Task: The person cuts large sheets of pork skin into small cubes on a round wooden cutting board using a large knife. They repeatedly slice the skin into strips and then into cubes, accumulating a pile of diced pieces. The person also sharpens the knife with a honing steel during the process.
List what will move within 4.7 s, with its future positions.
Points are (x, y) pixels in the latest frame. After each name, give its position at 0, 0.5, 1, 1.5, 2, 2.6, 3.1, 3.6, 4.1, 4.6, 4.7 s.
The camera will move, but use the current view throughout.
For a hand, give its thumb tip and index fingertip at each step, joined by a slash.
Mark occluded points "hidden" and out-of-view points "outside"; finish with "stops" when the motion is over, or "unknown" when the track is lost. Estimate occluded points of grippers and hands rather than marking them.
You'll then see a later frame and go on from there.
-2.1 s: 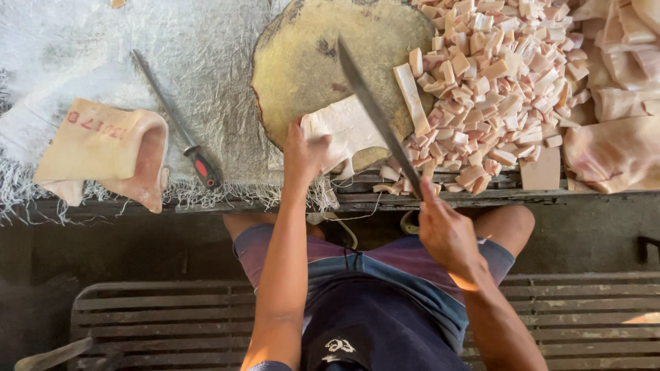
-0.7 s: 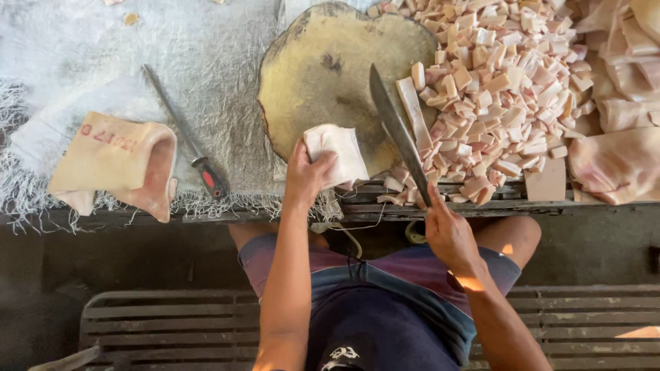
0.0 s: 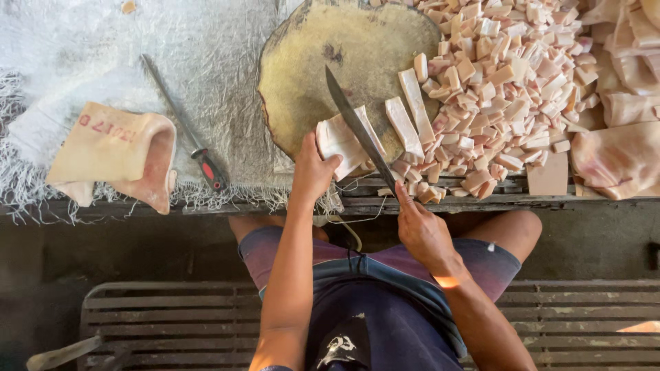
large machete knife: (366, 139) (375, 134) (371, 127) (447, 107) (379, 127) (417, 101) (361, 138) (461, 126) (462, 127) (423, 139) (421, 140)
bunch of pork skin strips: hidden hidden hidden hidden (389, 122) (389, 122) (389, 122) (415, 117) (422, 120) (309, 56) (297, 60)
left hand: (339, 154)/(321, 129) (339, 158)/(324, 137) (339, 149)/(325, 136) (334, 147)/(317, 130) (337, 145)/(320, 129) (302, 147)/(285, 138) (348, 161)/(330, 115) (372, 132)/(420, 100) (388, 131)/(409, 113) (312, 91)/(298, 32) (330, 128)/(325, 63)
right hand: (401, 209)/(400, 176) (409, 213)/(408, 184) (407, 212)/(409, 182) (441, 211)/(463, 193) (409, 205)/(411, 175) (440, 204)/(436, 183) (403, 202)/(398, 170) (455, 193)/(474, 161) (453, 195)/(472, 164) (427, 203)/(441, 172) (426, 200)/(438, 168)

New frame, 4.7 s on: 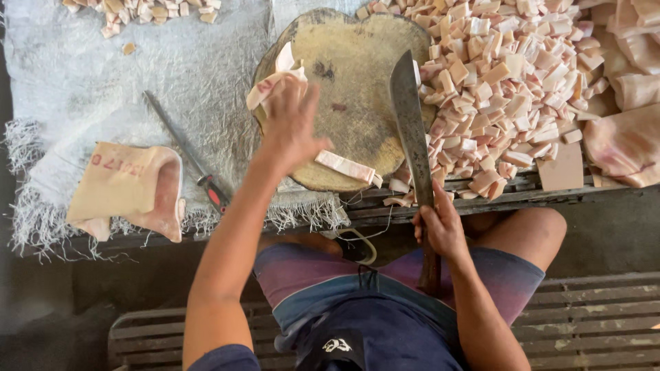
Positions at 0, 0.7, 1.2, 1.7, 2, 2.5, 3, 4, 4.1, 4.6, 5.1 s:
large machete knife: (415, 149) (456, 123) (404, 130) (380, 151) (441, 121) (425, 125) (402, 140) (450, 144) (447, 144) (416, 122) (390, 140)
pork skin strip: (346, 167) (359, 161) (355, 164) (358, 164) (364, 159) (367, 157) (374, 154) hidden hidden hidden hidden
pork skin strip: hidden hidden hidden hidden hidden hidden hidden (320, 93) (350, 107) (363, 158) (360, 157)
left hand: (323, 145)/(312, 85) (351, 176)/(348, 152) (343, 179)/(339, 153) (351, 177)/(344, 151) (355, 174)/(347, 147) (362, 173)/(346, 141) (307, 138)/(289, 116) (323, 100)/(320, 113) (335, 109)/(337, 92) (353, 179)/(346, 152) (351, 171)/(348, 150)
right hand: (425, 209)/(434, 176) (452, 223)/(474, 201) (436, 222)/(442, 189) (417, 227)/(415, 195) (441, 228)/(463, 207) (443, 234)/(457, 209) (432, 237)/(438, 203) (458, 214)/(472, 183) (456, 215)/(470, 184) (445, 222)/(454, 194) (426, 226)/(427, 193)

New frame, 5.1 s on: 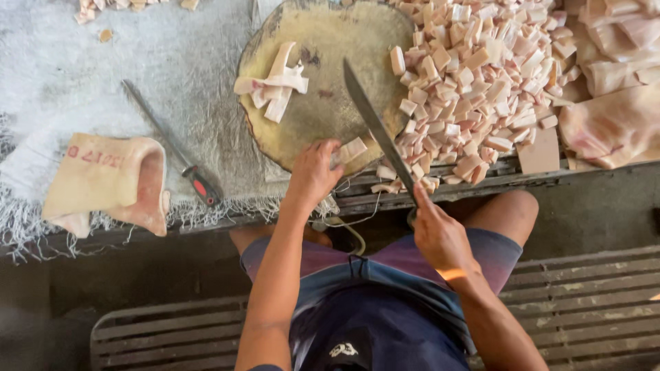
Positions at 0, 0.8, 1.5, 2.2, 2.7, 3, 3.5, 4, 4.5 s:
large machete knife: (381, 134) (427, 108) (357, 167) (423, 129) (420, 128) (411, 121) (374, 142) (360, 143) (372, 130)
pork skin strip: (351, 151) (358, 149) (371, 144) hidden hidden hidden hidden hidden hidden
pork skin strip: hidden hidden hidden (292, 100) (356, 149) (361, 145) (353, 152) stops
left hand: (342, 167)/(338, 145) (346, 170)/(340, 152) (294, 118)/(274, 97) (302, 112)/(290, 105) (349, 153)/(346, 136) (346, 160)/(343, 138) (342, 164)/(339, 137) (340, 169)/(336, 145) (343, 173)/(330, 149)
right hand: (418, 218)/(419, 186) (440, 223)/(457, 201) (413, 236)/(412, 203) (443, 194)/(450, 164) (441, 194)/(447, 165) (435, 201)/(443, 172) (414, 212)/(410, 178) (406, 219)/(406, 185) (409, 229)/(410, 196)

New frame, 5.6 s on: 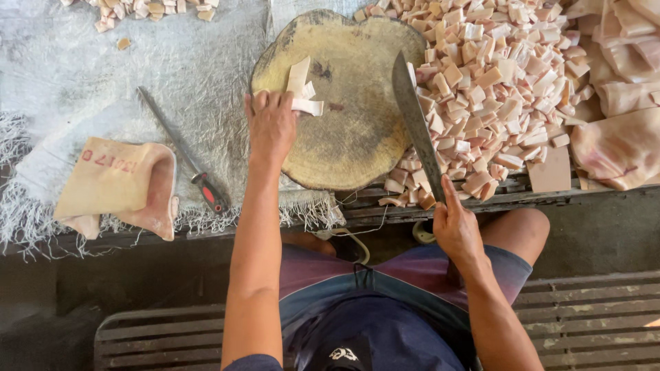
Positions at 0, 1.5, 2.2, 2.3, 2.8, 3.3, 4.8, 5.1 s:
large machete knife: (420, 139) (418, 117) (408, 124) (367, 143) (393, 124) (384, 129) (418, 129) (419, 130)
bunch of pork skin strips: (299, 91) (299, 91) (299, 91) (299, 91) (299, 91) (299, 91) (264, 101) (343, 120)
pork skin strip: (301, 105) (362, 154) (358, 159) (358, 159) (356, 155) (346, 161) hidden hidden
left hand: (297, 112)/(289, 92) (347, 174)/(337, 140) (339, 175)/(331, 145) (340, 174)/(332, 144) (342, 173)/(331, 142) (341, 180)/(320, 142) (270, 100)/(264, 97) (305, 128)/(311, 116)
right hand: (441, 205)/(448, 174) (444, 219)/(455, 187) (428, 226)/(441, 201) (408, 227)/(408, 196) (422, 230)/(430, 206) (418, 240)/(430, 217) (443, 197)/(447, 165) (442, 199)/(446, 165)

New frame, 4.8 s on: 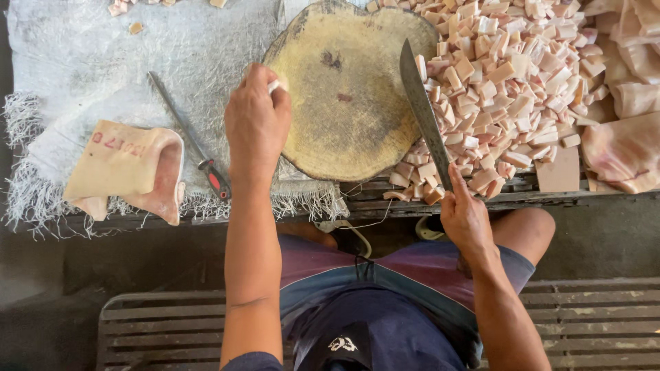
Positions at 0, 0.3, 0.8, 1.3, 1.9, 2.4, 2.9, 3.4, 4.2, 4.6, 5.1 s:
large machete knife: (427, 124) (429, 125) (430, 126) (430, 122) (428, 124) (398, 120) (432, 104) (409, 112) (365, 161) (417, 133) (439, 115)
bunch of pork skin strips: (272, 87) (348, 110) (373, 133) (352, 136) hidden hidden hidden hidden hidden hidden hidden
curled pork skin strip: hidden hidden hidden hidden (300, 101) (300, 101) (300, 101) (300, 101) (310, 96) (365, 128) (366, 153)
left hand: (279, 89)/(273, 86) (313, 119)/(319, 107) (367, 150)/(360, 143) (344, 139)/(345, 124) (373, 161)/(372, 141) (349, 168)/(347, 149) (354, 164)/(349, 149) (358, 170)/(347, 150) (309, 109)/(295, 84) (350, 131)/(355, 127) (348, 160)/(342, 146)
right hand: (449, 194)/(455, 162) (449, 196)/(454, 162) (449, 196)/(455, 161) (446, 196)/(454, 162) (447, 192)/(453, 162) (424, 216)/(428, 184) (441, 216)/(458, 194) (435, 228)/(448, 201) (410, 239)/(409, 205) (446, 207)/(449, 174) (454, 217)/(468, 191)

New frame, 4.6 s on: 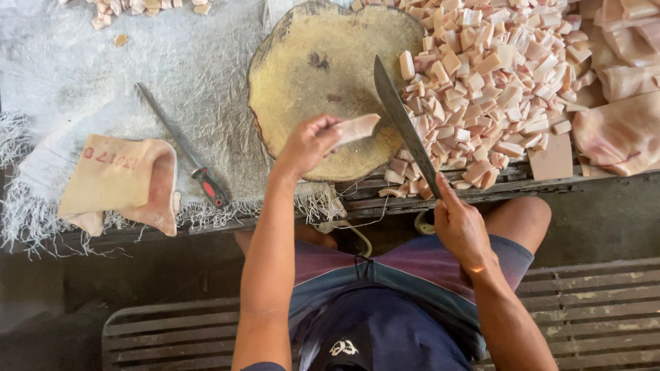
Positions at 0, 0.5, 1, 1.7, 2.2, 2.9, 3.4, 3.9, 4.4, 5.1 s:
large machete knife: (406, 132) (424, 114) (397, 125) (409, 108) (383, 118) (357, 164) (485, 67) (351, 114) (369, 138) (369, 138)
curled pork skin strip: (354, 129) (357, 154) (355, 156) (354, 151) (353, 150) (369, 141) hidden hidden hidden hidden
left hand: (339, 132)/(345, 127) (339, 161)/(333, 148) (338, 161)/(335, 154) (335, 159)/(334, 157) (334, 159)/(331, 159) (314, 171)/(310, 169) (378, 172)/(372, 165) (385, 175)/(380, 165) (504, 194)/(500, 163) outside
right hand: (441, 204)/(441, 170) (448, 215)/(461, 188) (434, 217)/(438, 183) (436, 224)/(447, 197) (428, 230)/(435, 200) (417, 242)/(413, 210) (491, 153)/(508, 123) (372, 167)/(383, 138) (506, 182)/(511, 168) outside

